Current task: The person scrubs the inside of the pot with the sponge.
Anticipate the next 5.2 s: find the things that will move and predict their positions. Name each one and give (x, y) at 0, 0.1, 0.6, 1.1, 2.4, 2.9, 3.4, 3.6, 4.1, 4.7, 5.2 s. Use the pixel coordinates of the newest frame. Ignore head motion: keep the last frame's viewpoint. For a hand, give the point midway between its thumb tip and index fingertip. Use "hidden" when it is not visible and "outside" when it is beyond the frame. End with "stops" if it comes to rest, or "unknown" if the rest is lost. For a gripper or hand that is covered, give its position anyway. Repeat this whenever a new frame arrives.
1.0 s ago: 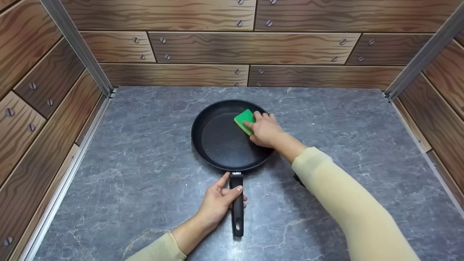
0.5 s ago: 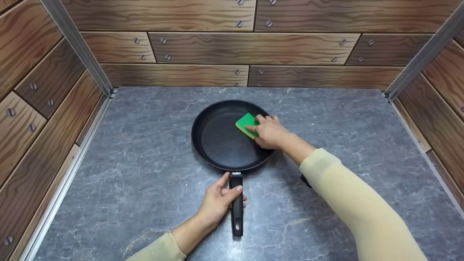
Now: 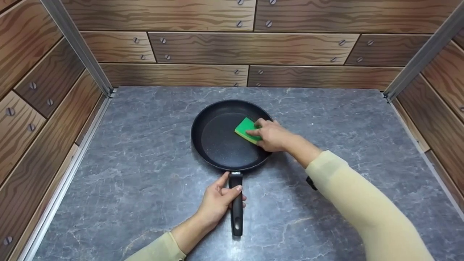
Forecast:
green and yellow sponge: (249, 132) (250, 133) (249, 140) (246, 146) (233, 156) (224, 158) (216, 154) (213, 151) (210, 144) (209, 136) (215, 127)
right hand: (256, 141) (257, 142) (256, 148) (255, 154) (244, 165) (234, 166) (225, 162) (222, 160) (219, 153) (217, 145) (222, 136)

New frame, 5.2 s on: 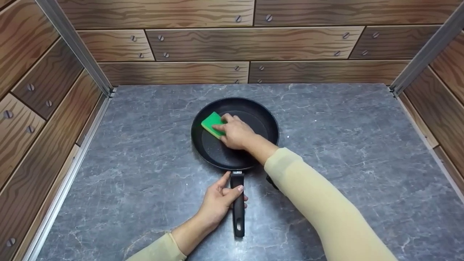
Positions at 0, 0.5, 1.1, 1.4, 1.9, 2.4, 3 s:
green and yellow sponge: (215, 125) (227, 120) (240, 120) (245, 123) (246, 130) (243, 137) (280, 118)
right hand: (223, 134) (234, 129) (247, 129) (251, 132) (253, 139) (251, 144) (284, 128)

